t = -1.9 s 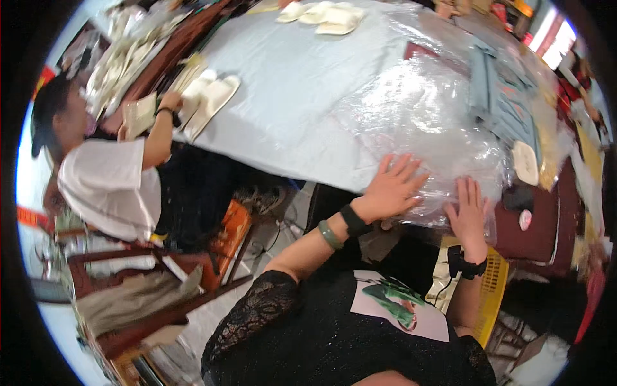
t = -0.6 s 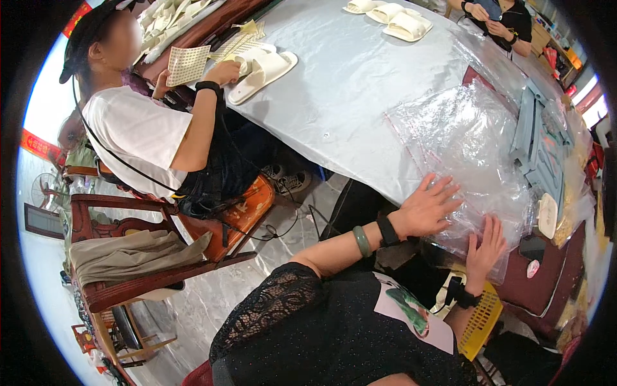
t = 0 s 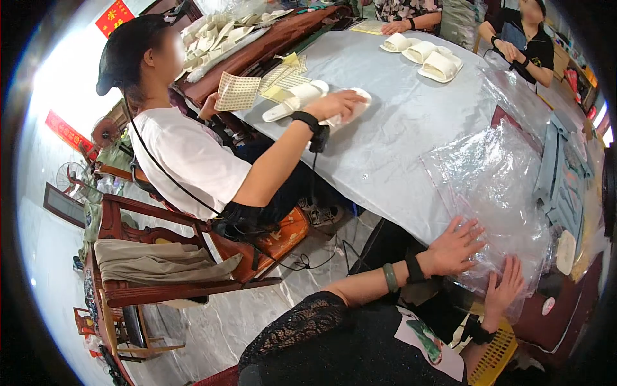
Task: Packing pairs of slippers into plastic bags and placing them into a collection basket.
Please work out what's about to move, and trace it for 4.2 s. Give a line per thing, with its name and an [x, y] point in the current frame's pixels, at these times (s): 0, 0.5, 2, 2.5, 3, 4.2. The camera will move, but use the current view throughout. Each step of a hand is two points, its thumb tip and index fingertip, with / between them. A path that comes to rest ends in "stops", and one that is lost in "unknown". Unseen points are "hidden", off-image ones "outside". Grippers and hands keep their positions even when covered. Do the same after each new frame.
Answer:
pair of white slippers: [318, 104] [318, 104] [318, 104] [318, 104] [318, 104] [425, 165]
left hand: [471, 265]/[483, 241] [470, 264]/[483, 240] [468, 270]/[482, 244] [464, 273]/[479, 246] [356, 185]/[357, 173] [367, 215]/[382, 194]
right hand: [495, 274]/[511, 257] [495, 274]/[511, 256] [498, 277]/[513, 260] [497, 277]/[512, 260] [495, 272]/[511, 254] [419, 168]/[421, 171]

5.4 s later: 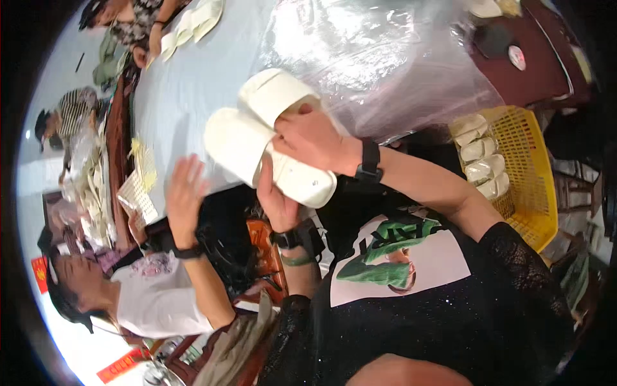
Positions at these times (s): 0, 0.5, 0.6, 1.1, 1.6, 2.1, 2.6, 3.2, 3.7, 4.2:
pair of white slippers: [273, 135] [269, 142] [263, 160] [372, 92] [463, 119] [444, 112] [453, 127] [408, 92] [433, 100] [440, 103]
clear plastic bag: hidden hidden hidden hidden hidden [360, 42] [376, 45] [364, 34] [358, 34] [374, 26]
left hand: [269, 165]/[269, 145] [277, 174]/[271, 159] [280, 200]/[271, 185] [357, 124]/[362, 98] [370, 108]/[367, 93] [360, 74]/[363, 65] [335, 39]/[342, 39] [342, 56]/[349, 56] [298, 13]/[303, 25] outside
right hand: [277, 141]/[279, 133] [278, 144]/[282, 138] [274, 167]/[263, 151] [403, 100]/[406, 94] [471, 126]/[472, 120] [452, 127]/[448, 116] [457, 138]/[456, 133] [419, 107]/[420, 102] [442, 107]/[441, 104] [446, 115]/[448, 112]

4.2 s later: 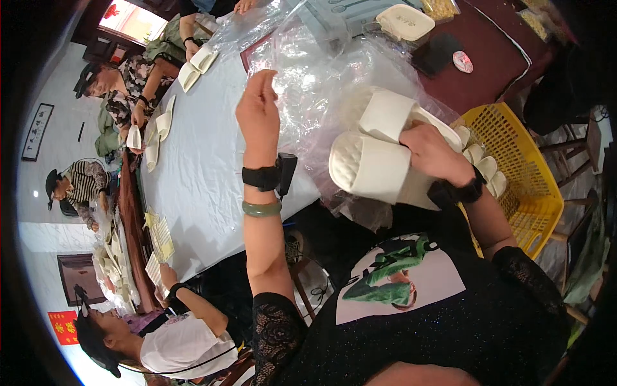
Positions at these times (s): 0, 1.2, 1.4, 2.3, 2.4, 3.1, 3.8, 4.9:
pair of white slippers: [390, 147] [439, 154] [409, 158] [390, 136] [389, 135] [360, 178] [303, 208] [324, 152]
clear plastic bag: [323, 92] [343, 97] [322, 92] [263, 101] [240, 103] [203, 189] [220, 216] [254, 146]
left hand: [269, 81]/[273, 72] [336, 119]/[339, 113] [289, 88]/[299, 91] [191, 124]/[207, 116] [173, 149]/[187, 133] [254, 195]/[251, 188] [319, 231]/[309, 222] [302, 200]/[303, 190]
right hand: [407, 151]/[408, 147] [453, 170]/[441, 153] [431, 166]/[425, 158] [406, 134]/[403, 132] [406, 136]/[403, 133] [380, 176]/[367, 167] [306, 200]/[300, 196] [331, 152]/[332, 149]

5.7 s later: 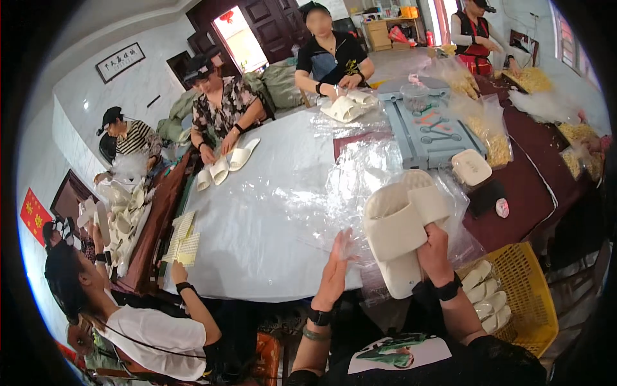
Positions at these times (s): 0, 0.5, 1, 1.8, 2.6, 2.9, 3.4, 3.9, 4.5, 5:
pair of white slippers: [407, 227] [378, 251] [364, 260] [372, 244] [368, 248] [381, 226] [402, 215] [398, 222] [394, 225] [392, 208]
clear plastic bag: [362, 212] [317, 236] [303, 215] [320, 223] [341, 210] [372, 205] [395, 206] [395, 218] [389, 216] [378, 218]
left hand: [346, 256]/[337, 230] [319, 272]/[311, 262] [311, 250]/[304, 238] [321, 271]/[300, 257] [367, 252]/[376, 237] [352, 265]/[337, 236] [373, 269]/[346, 243] [366, 290]/[374, 268] [397, 233]/[412, 210] [407, 280]/[426, 259]
right hand: [414, 230]/[414, 223] [369, 255]/[374, 253] [353, 266]/[358, 266] [371, 246]/[372, 244] [368, 257]/[365, 248] [387, 239]/[390, 236] [409, 220]/[413, 216] [403, 219]/[409, 217] [392, 231]/[394, 223] [401, 227]/[403, 220]

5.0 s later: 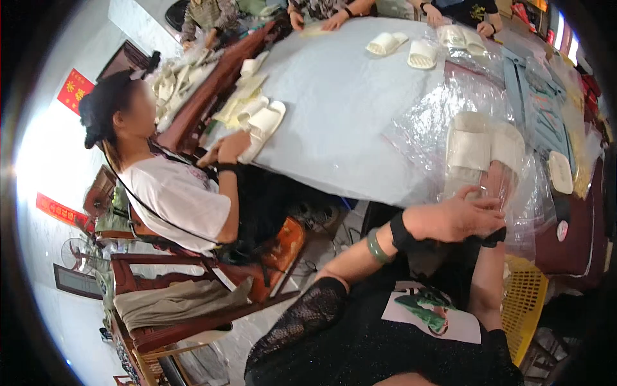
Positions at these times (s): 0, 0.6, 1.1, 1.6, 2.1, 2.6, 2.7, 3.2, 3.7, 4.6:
left hand: [476, 236]/[502, 226] [435, 208]/[464, 190] [437, 210]/[461, 192] [431, 217]/[460, 198] [428, 212]/[451, 197] [438, 204]/[444, 179] [436, 202]/[431, 172] [413, 211]/[426, 194] [408, 203]/[409, 186] [378, 153]/[373, 144]
right hand: [479, 182]/[483, 177] [469, 204]/[480, 180] [514, 247]/[514, 216] [549, 235]/[555, 211] [518, 218]/[521, 196] [469, 208]/[473, 182] [468, 208]/[473, 183] [466, 210]/[473, 185] stops

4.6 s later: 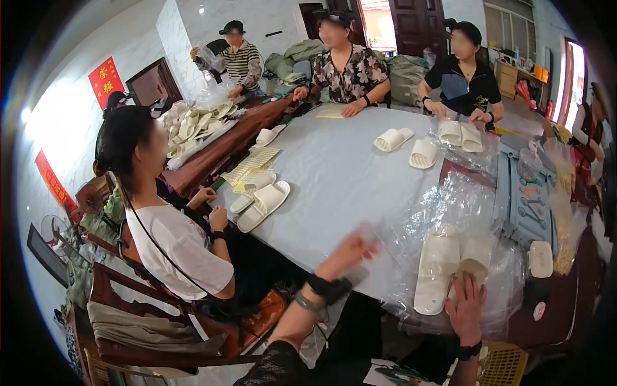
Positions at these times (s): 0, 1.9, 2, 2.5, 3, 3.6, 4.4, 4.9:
clear plastic bag: [451, 268] [451, 268] [451, 268] [451, 268] [451, 268] [451, 268] [435, 288] [454, 272]
left hand: [368, 246]/[364, 236] [415, 280]/[407, 283] [412, 280]/[405, 284] [351, 246]/[325, 229] [307, 234]/[281, 226] [417, 281]/[411, 279] [362, 302]/[385, 295] [406, 263]/[420, 253]
right hand: [446, 301]/[457, 281] [445, 301]/[456, 283] [446, 301]/[457, 282] [446, 301]/[456, 282] [448, 301]/[459, 281] [445, 303]/[457, 283] [459, 337]/[454, 319] [504, 289]/[501, 277]

